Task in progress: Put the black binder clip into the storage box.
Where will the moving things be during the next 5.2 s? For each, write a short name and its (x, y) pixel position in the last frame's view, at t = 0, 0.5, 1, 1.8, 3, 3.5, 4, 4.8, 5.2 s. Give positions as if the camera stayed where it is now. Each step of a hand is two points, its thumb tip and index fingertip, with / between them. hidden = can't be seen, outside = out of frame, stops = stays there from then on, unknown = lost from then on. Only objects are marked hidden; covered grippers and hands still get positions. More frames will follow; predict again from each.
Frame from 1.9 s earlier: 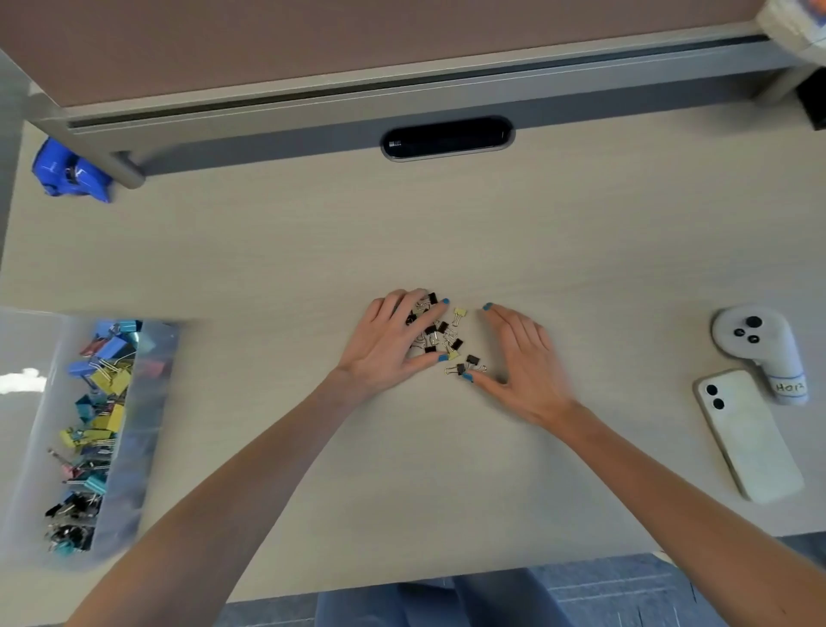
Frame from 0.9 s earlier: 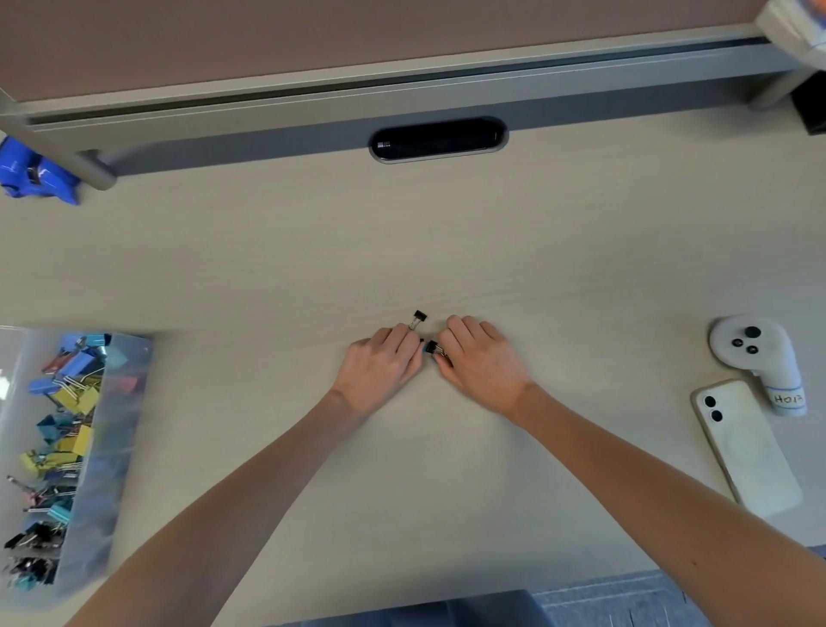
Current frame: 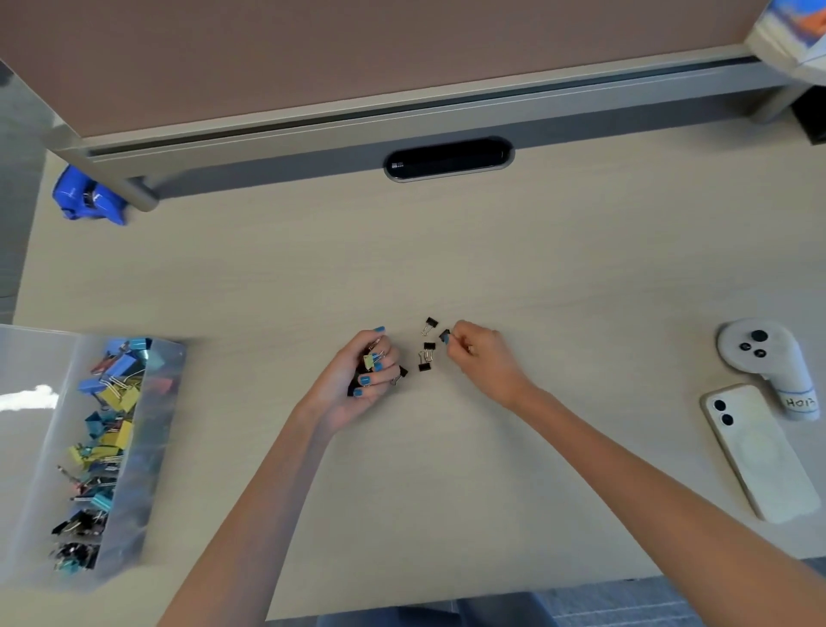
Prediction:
bunch of mostly black binder clips: (366, 368) (347, 370) (330, 385) (308, 409) outside (32, 565) (10, 561) (35, 538) hidden
bunch of yellow and black binder clips: (447, 337) (463, 355) (452, 366) (407, 383) (120, 531) (113, 549) (84, 565) hidden hidden
left hand: (387, 334)/(371, 356) (374, 333)/(357, 355) (352, 356)/(354, 352) (322, 377)/(334, 383) (17, 569)/(50, 555) (44, 565)/(71, 550) (5, 564)/(32, 552) (33, 559)/(58, 533) (20, 563)/(55, 537)
right hand: (449, 339)/(462, 354) (447, 344)/(467, 349) (432, 360)/(451, 349) (399, 363)/(387, 378) (95, 517)/(81, 522) (104, 525)/(71, 537) (50, 557)/(54, 555) (72, 524)/(71, 537) (101, 528)/(94, 537)

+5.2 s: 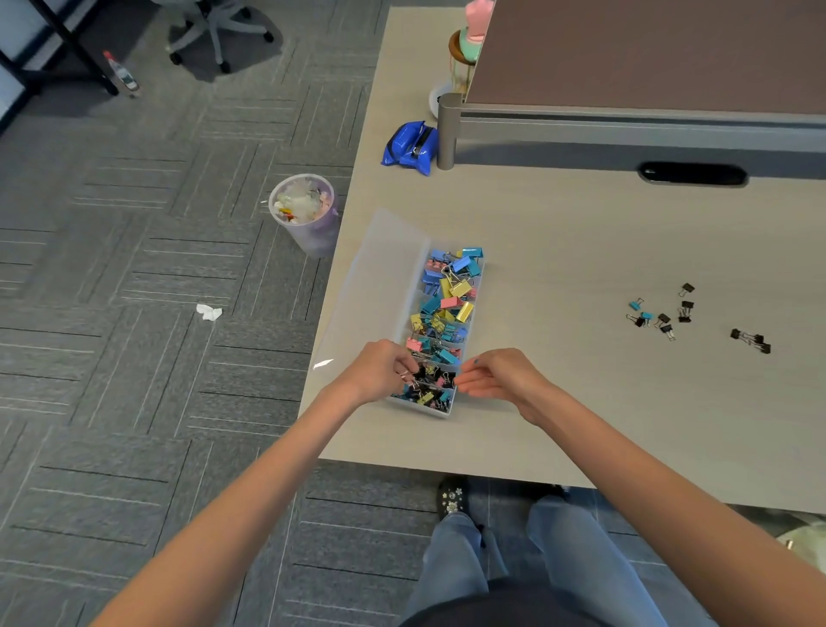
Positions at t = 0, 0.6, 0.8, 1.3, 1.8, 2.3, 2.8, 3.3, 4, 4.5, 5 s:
bunch of black and teal binder clips: (649, 318) (649, 318) (649, 318) (649, 318) (653, 320) hidden hidden hidden (687, 306) (697, 307) (646, 343)
bunch of black binder clips: (751, 340) (751, 340) (751, 340) (751, 340) (751, 340) (741, 336) (731, 333) (733, 334) (728, 338) (768, 332) (729, 344)
left hand: (393, 383)/(414, 373) (458, 360)/(477, 355) (514, 348)/(528, 346) (639, 335)/(660, 335) (684, 338)/(654, 296) (680, 327)/(666, 321) (681, 326)/(667, 330) (667, 305)/(666, 317) (712, 279)/(713, 291) (739, 282)/(732, 289) (650, 330)/(634, 345)
right hand: (478, 364)/(462, 373) (516, 349)/(502, 352) (564, 344)/(549, 344) (708, 343)/(695, 339) (759, 353)/(773, 332) (751, 344)/(748, 331) (750, 338)/(744, 326) (751, 340)/(742, 330) (754, 343)/(741, 331) (769, 333)/(775, 321) (723, 347)/(731, 338)

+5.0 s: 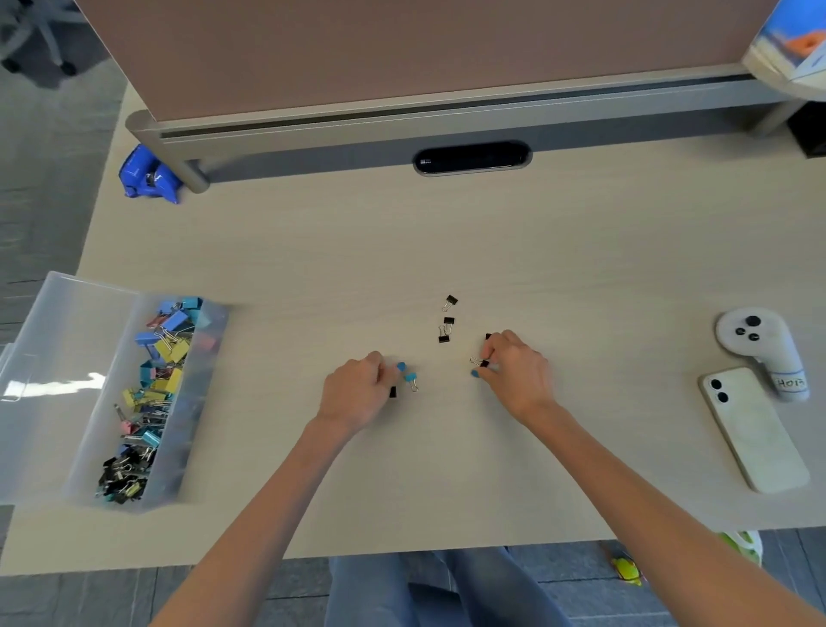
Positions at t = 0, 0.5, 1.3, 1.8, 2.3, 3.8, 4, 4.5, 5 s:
bunch of black and teal binder clips: (398, 375) (392, 387) (391, 353) hidden hidden hidden hidden hidden hidden
bunch of black binder clips: (484, 362) (487, 365) (481, 349) (477, 339) (471, 336) (499, 323) (506, 331) hidden hidden
small black binder clip: (449, 321) (449, 321) (449, 321) (449, 321) (449, 321) (449, 321) (449, 321) (436, 311) (421, 306)
left hand: (389, 365)/(375, 383) (397, 382)/(381, 376) (405, 334)/(403, 353) (426, 365)/(396, 387) (409, 369)/(396, 378) (427, 302)/(434, 320) (465, 315)/(429, 314) (441, 308)/(428, 312) (423, 297)/(412, 306)
right hand: (477, 367)/(487, 355) (476, 355)/(464, 355) (478, 327)/(504, 331) (466, 327)/(482, 344) (460, 327)/(470, 340) (490, 313)/(496, 332) (493, 313)/(484, 329) (473, 294)/(474, 299) (459, 306)/(452, 294)

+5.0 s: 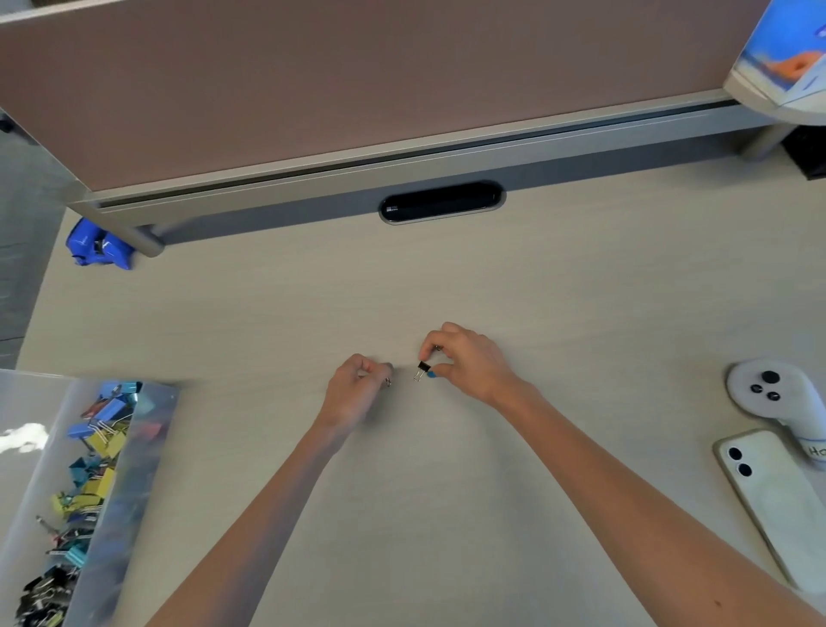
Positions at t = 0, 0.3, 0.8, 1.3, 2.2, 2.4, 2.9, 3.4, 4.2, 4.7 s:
small black binder clip: (423, 367) (420, 371) (360, 396) (151, 498) hidden hidden hidden hidden hidden hidden
small black binder clip: (387, 375) (377, 379) (330, 403) (99, 522) hidden hidden hidden hidden hidden hidden
left hand: (390, 364)/(377, 377) (379, 366)/(366, 378) (329, 395)/(319, 406) (99, 510)/(88, 522) outside/(1, 620) outside outside outside (26, 606)/(57, 580) (28, 596)/(68, 568)
right hand: (431, 371)/(424, 357) (432, 373)/(411, 361) (363, 399)/(359, 389) (155, 505)/(152, 491) outside/(47, 613) (55, 617)/(47, 608) (58, 613)/(50, 608) (56, 611)/(40, 603) (100, 597)/(60, 605) (107, 595)/(69, 600)

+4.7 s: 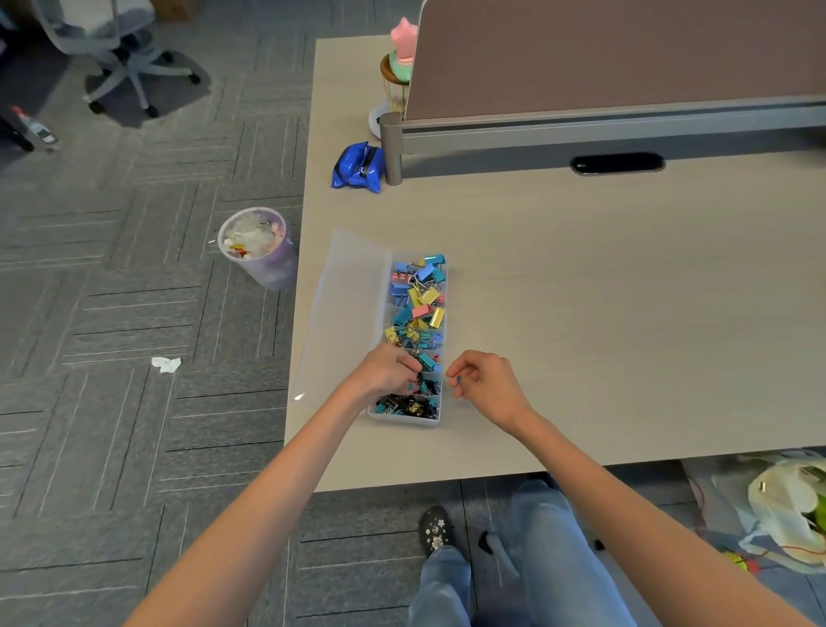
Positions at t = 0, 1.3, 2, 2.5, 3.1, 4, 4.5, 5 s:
clear plastic storage box: (414, 336) (414, 336) (410, 339) (417, 337) (422, 337) (451, 312) (530, 242) (543, 212)
left hand: (402, 386)/(417, 374) (364, 395)/(395, 376) (322, 323)/(315, 310) (381, 316)/(384, 312) (470, 343)/(381, 300) (478, 329)/(429, 263) (523, 257)/(539, 210) (533, 220)/(557, 182)
right hand: (475, 379)/(451, 379) (454, 396)/(425, 378) (460, 340)/(440, 329) (476, 317)/(463, 316) (461, 287)/(465, 265) (473, 283)/(472, 245) (576, 230)/(567, 211) (586, 196)/(582, 182)

